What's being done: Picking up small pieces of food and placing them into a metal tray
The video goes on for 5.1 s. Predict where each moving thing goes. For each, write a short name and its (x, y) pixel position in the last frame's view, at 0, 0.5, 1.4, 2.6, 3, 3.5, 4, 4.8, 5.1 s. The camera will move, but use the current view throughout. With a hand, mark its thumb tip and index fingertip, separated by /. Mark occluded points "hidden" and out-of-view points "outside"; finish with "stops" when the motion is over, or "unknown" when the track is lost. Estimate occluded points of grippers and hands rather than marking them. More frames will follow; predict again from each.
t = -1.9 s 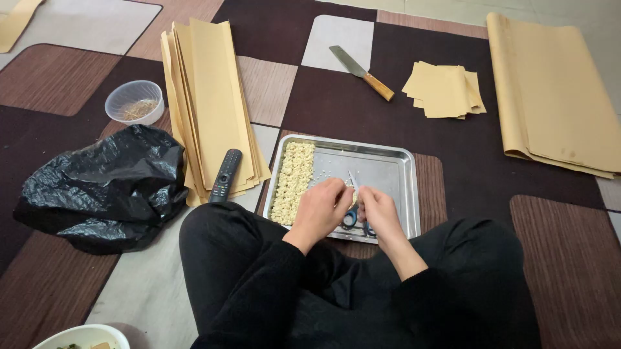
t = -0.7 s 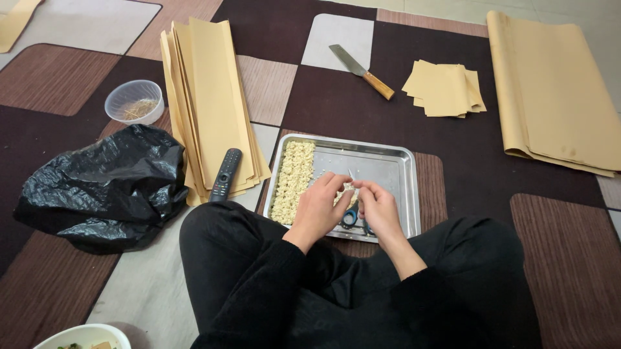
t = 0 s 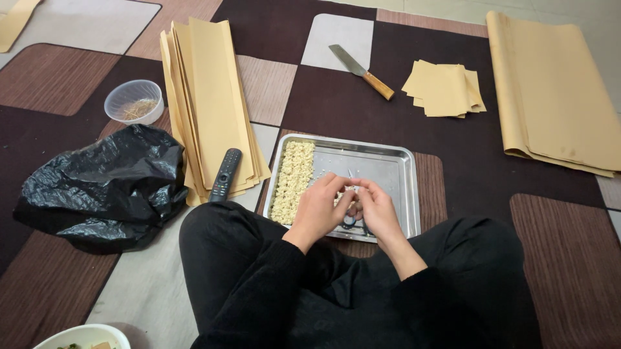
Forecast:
left hand: (351, 194)/(350, 189) (351, 196)/(350, 195) (342, 182)/(339, 188) (345, 187)/(340, 191) (350, 189)/(342, 196) (346, 190)/(346, 181) (350, 197)/(349, 195) (347, 190)/(344, 191) (351, 188)/(339, 199)
right hand: (363, 192)/(352, 182) (359, 188)/(348, 187) (363, 195)/(356, 188) (360, 193)/(358, 200) (361, 189)/(354, 196) (360, 189)/(358, 196) (356, 192)/(351, 197) (356, 190)/(353, 200) (360, 190)/(354, 204)

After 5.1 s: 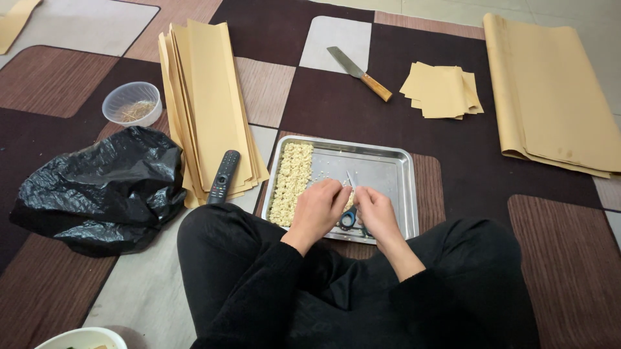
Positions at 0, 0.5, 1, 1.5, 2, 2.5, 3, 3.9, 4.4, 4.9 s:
left hand: (349, 189)/(336, 200) (348, 199)/(350, 194) (347, 198)/(345, 199) (347, 193)/(340, 197) (346, 189)/(338, 198) (350, 202)/(353, 194) (351, 202)/(347, 201) (348, 198)/(345, 197) (346, 192)/(341, 194) (349, 200)/(352, 192)
right hand: (358, 191)/(352, 205) (354, 193)/(350, 198) (353, 196)/(350, 203) (353, 194)/(353, 198) (352, 199)/(355, 193) (358, 198)/(351, 184) (360, 195)/(352, 185) (358, 200)/(351, 193) (360, 194)/(356, 191) (355, 198)/(355, 189)

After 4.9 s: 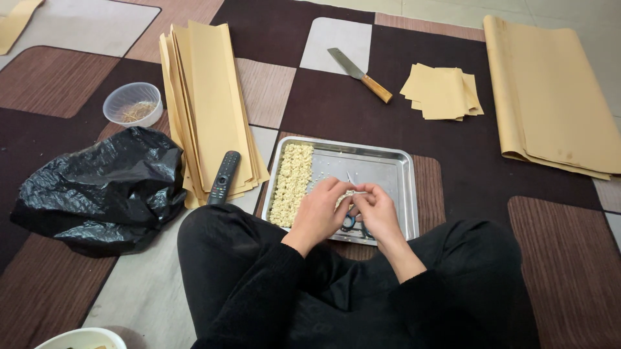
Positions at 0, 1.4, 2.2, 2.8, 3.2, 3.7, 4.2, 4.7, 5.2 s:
left hand: (350, 201)/(353, 193) (350, 196)/(339, 204) (348, 200)/(346, 201) (349, 191)/(339, 199) (348, 197)/(345, 197) (349, 198)/(346, 200) (349, 195)/(340, 200) (351, 194)/(339, 204) (352, 209)/(352, 194)
right hand: (356, 199)/(356, 189) (360, 196)/(357, 190) (355, 201)/(355, 191) (358, 196)/(352, 192) (360, 199)/(349, 197) (355, 198)/(352, 202) (356, 196)/(351, 203) (363, 189)/(359, 207) (362, 186)/(352, 188)

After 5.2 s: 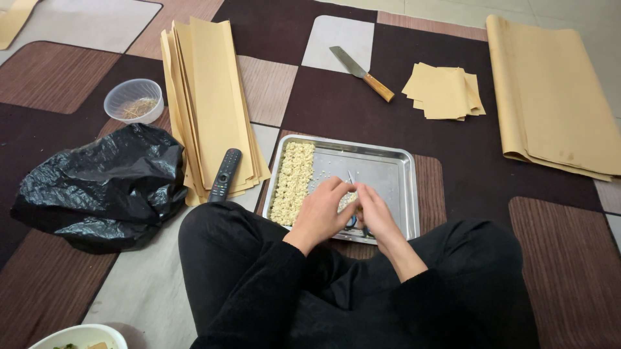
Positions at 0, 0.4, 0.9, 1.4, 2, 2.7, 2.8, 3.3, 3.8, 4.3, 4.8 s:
left hand: (353, 208)/(353, 194) (352, 204)/(346, 203) (348, 196)/(346, 196) stops
right hand: (363, 185)/(352, 187) (355, 185)/(344, 184) (355, 195)/(348, 196) (353, 198)/(352, 203) (358, 191)/(356, 200) (355, 194)/(351, 198) (355, 195)/(350, 199) (354, 195)/(350, 199) (355, 196)/(350, 204) (360, 190)/(358, 205) (360, 190)/(356, 200)

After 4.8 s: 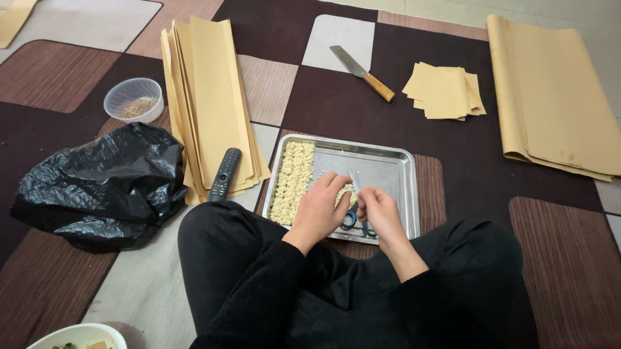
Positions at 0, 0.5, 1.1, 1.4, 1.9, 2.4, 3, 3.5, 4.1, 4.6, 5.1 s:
left hand: (349, 194)/(350, 187) (350, 197)/(348, 198) (349, 189)/(339, 196) (350, 192)/(345, 196) (350, 194)/(344, 197) (351, 198)/(351, 194) (348, 196)/(344, 196) (349, 193)/(344, 195) (351, 199)/(353, 194) (351, 198)/(346, 199) (349, 195)/(345, 197)

